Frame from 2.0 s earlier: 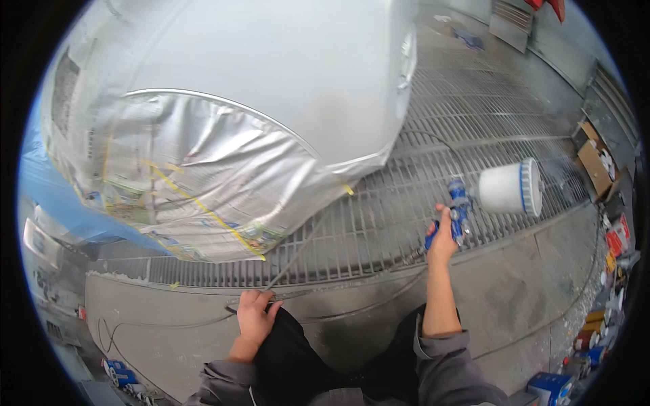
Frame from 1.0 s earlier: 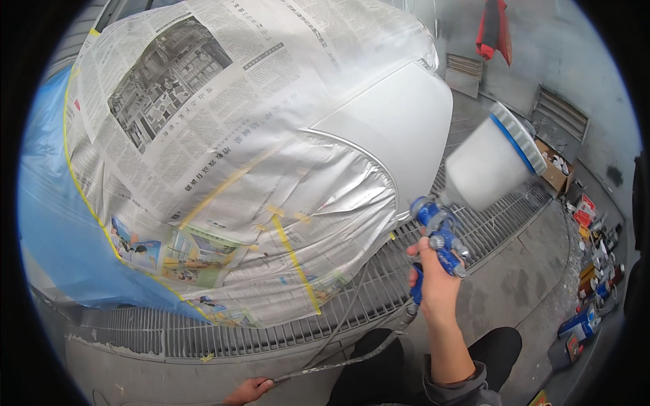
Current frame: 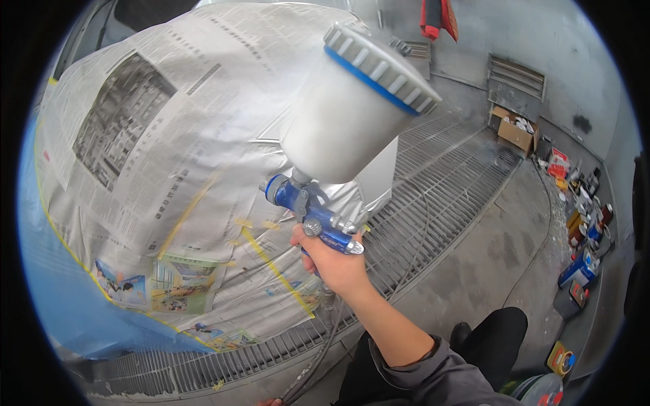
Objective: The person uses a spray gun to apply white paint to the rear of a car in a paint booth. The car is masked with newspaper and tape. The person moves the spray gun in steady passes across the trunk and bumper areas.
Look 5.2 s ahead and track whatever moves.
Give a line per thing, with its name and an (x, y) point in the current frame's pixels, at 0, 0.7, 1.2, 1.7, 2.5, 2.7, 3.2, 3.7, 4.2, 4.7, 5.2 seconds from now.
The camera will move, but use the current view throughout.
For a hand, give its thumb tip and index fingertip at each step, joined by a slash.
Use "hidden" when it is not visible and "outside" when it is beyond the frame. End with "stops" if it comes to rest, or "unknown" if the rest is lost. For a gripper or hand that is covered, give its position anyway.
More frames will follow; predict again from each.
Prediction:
blue spray gun with white paint cup: (313, 171) (409, 226) (414, 226) (364, 165) (371, 244) (454, 151) (517, 6) (448, 0) (378, 6) (350, 5) (349, 8)
gray air hose: (323, 353) (317, 356) (321, 362) (325, 354) (406, 346) (460, 338) (550, 245) (530, 170) (484, 98) (464, 90) (459, 79)
left hand: (279, 400)/outside (273, 400)/outside (272, 399)/outside (271, 399)/outside (360, 385)/(353, 383) (392, 379)/(385, 375) (469, 338)/(457, 340) (525, 257)/(512, 271) (549, 124)/(550, 134) (533, 105)/(530, 114) (518, 88)/(518, 97)
right hand: (299, 229)/(298, 237) (385, 245)/(383, 249) (391, 246)/(389, 251) (339, 215)/(341, 226) (436, 253)/(415, 227) (502, 180)/(487, 159) (528, 19)/(528, 23) (466, 9)/(471, 11) (397, 14)/(401, 18) (370, 10)/(369, 16) (371, 13)/(370, 20)

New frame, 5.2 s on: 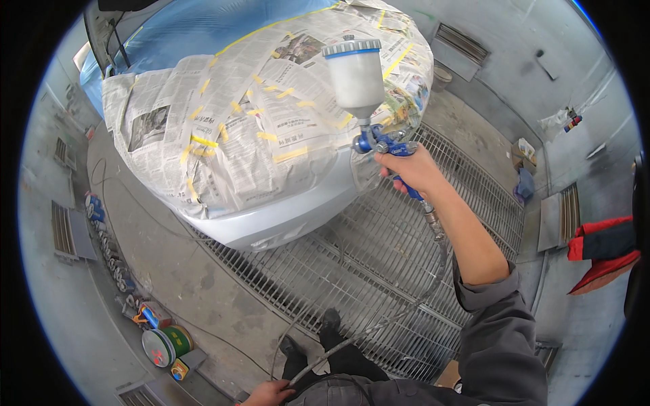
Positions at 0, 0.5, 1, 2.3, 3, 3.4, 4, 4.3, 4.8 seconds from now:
blue spray gun with white paint cup: (363, 112) (360, 136) (374, 155) (181, 232) (324, 215) (415, 189) (407, 170) (405, 186) (411, 190)
gray air hose: (384, 324) (381, 317) (357, 309) (266, 344) (322, 343) (340, 338) (337, 331) (347, 335) (358, 324)
left hand: (294, 392)/(294, 388) (302, 387)/(298, 381) (295, 382)/(287, 380) (240, 400)/(237, 397) (268, 393)/(264, 392) (284, 393)/(281, 388) (292, 403)/(290, 398) (299, 401)/(296, 398) (306, 383)/(300, 377)
right hand: (378, 157)/(384, 159) (378, 181)/(385, 183) (371, 197)/(377, 191) (191, 269)/(197, 267) (318, 252)/(323, 255) (396, 219)/(394, 225) (396, 200)/(388, 202) (395, 210)/(392, 213) (398, 217)/(398, 220)

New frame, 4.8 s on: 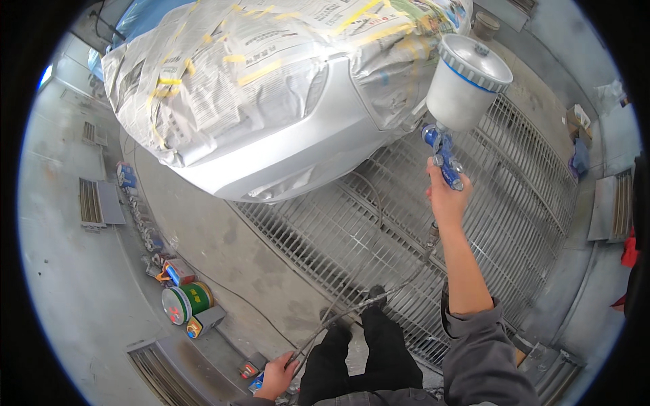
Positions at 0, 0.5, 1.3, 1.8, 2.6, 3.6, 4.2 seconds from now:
blue spray gun with white paint cup: (449, 124) (299, 143) (240, 181) (421, 138) (278, 201) (348, 187) (443, 148)
gray air hose: (374, 300) (344, 321) (331, 314) (386, 286) (358, 276) (375, 273) (388, 268)
left hand: (298, 362)/(292, 354) (277, 365)/(274, 358) (282, 350)/(277, 344) (317, 309)/(312, 304) (315, 295)/(312, 289) (331, 292)/(327, 288) (337, 291)/(332, 285)
right hand: (430, 161)/(431, 166) (307, 196)/(316, 192) (257, 227)/(264, 226) (405, 182)/(408, 188) (297, 224)/(305, 215) (347, 210)/(350, 208) (425, 168)/(423, 165)

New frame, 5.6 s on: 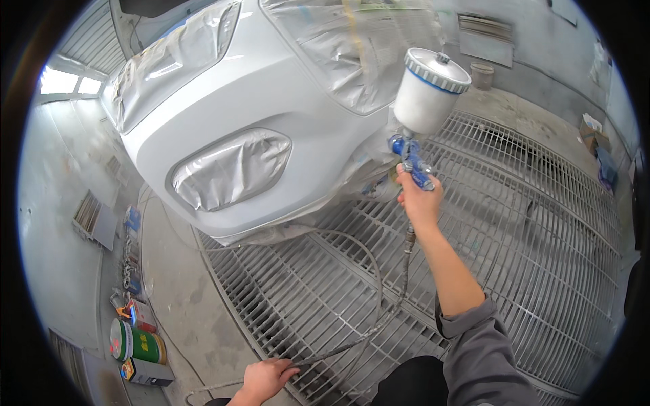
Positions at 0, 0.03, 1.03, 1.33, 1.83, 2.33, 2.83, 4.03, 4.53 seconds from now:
blue spray gun with white paint cup: (416, 127) (408, 130) (368, 154) (299, 166) (178, 214) (294, 146) (191, 198) (239, 235) (328, 171)
gray air hose: (374, 331) (372, 331) (331, 327) (316, 328) (312, 336) (310, 330) (294, 336) (296, 341) (344, 334)
left hand: (299, 370)/(291, 365) (297, 372)/(290, 366) (283, 370)/(274, 369) (280, 371)/(270, 370) (277, 368)/(273, 368) (275, 370)/(270, 370) (274, 379)/(270, 376) (273, 372)/(266, 373) (294, 369)/(287, 369)
right hand: (403, 165)/(404, 175) (393, 169)/(395, 179) (342, 194)/(343, 204) (284, 208)/(290, 213) (201, 243)/(201, 226) (275, 194)/(281, 205) (192, 240)/(198, 245) (239, 265)/(244, 261) (320, 215)/(330, 207)

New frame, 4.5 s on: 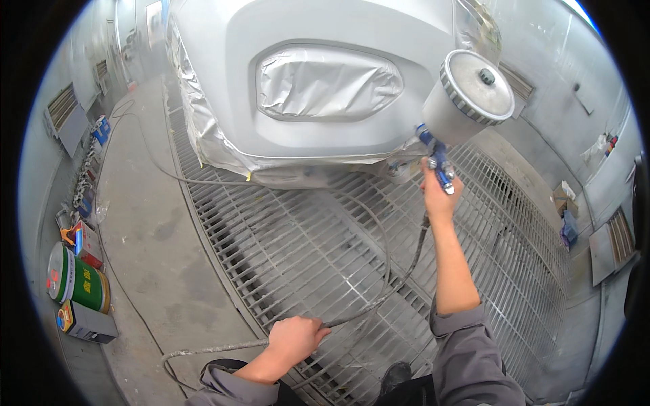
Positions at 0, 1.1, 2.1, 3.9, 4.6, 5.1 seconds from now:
blue spray gun with white paint cup: (447, 130) (492, 136) (384, 150) (328, 183) (301, 198) (398, 203)
gray air hose: (396, 288) (423, 292) (375, 307) (288, 303) (234, 299) (326, 285)
left hand: (329, 331)/(313, 332) (362, 324)/(350, 321) (333, 347)/(318, 343) (306, 347)/(293, 341) (269, 340)/(261, 328) (344, 334)/(334, 322)
right hand: (423, 163)/(428, 159) (474, 161)/(471, 165) (369, 189)/(371, 184) (309, 214)/(315, 209) (281, 225)/(288, 227) (371, 221)/(374, 216)

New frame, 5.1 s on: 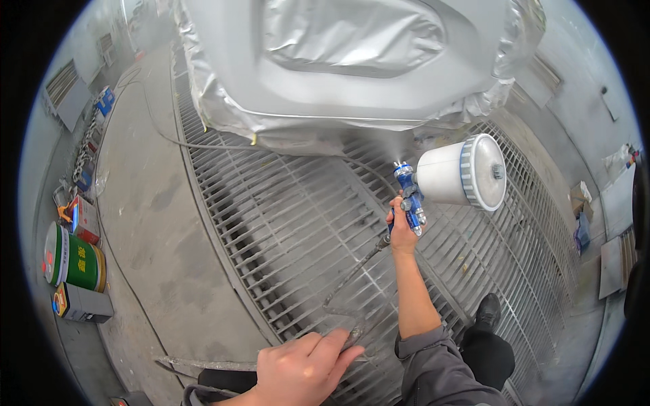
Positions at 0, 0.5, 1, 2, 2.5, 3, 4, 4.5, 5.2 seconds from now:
blue spray gun with white paint cup: (429, 181) (480, 167) (464, 163) (441, 163) (474, 160) (425, 183) (472, 152) (454, 170) (457, 158)
gray air hose: (340, 286) (467, 246) (483, 243) (450, 321) (408, 287) (435, 291) (433, 262) (435, 302) (428, 303)
left hand: (359, 351)/(347, 336) (445, 300)/(443, 290) (519, 291)/(517, 281) (458, 345)/(458, 340) (455, 349)/(454, 349) (471, 338)/(473, 348) (450, 347)/(452, 347) (457, 348)/(455, 358) (472, 325)/(471, 348)
right hand: (396, 199)/(398, 193) (458, 178)/(455, 178) (456, 176)/(454, 176) (449, 187)/(443, 195) (469, 160)/(465, 162) (424, 200)/(422, 195) (461, 159)/(459, 153) (456, 195)/(452, 188) (465, 172)/(456, 171)

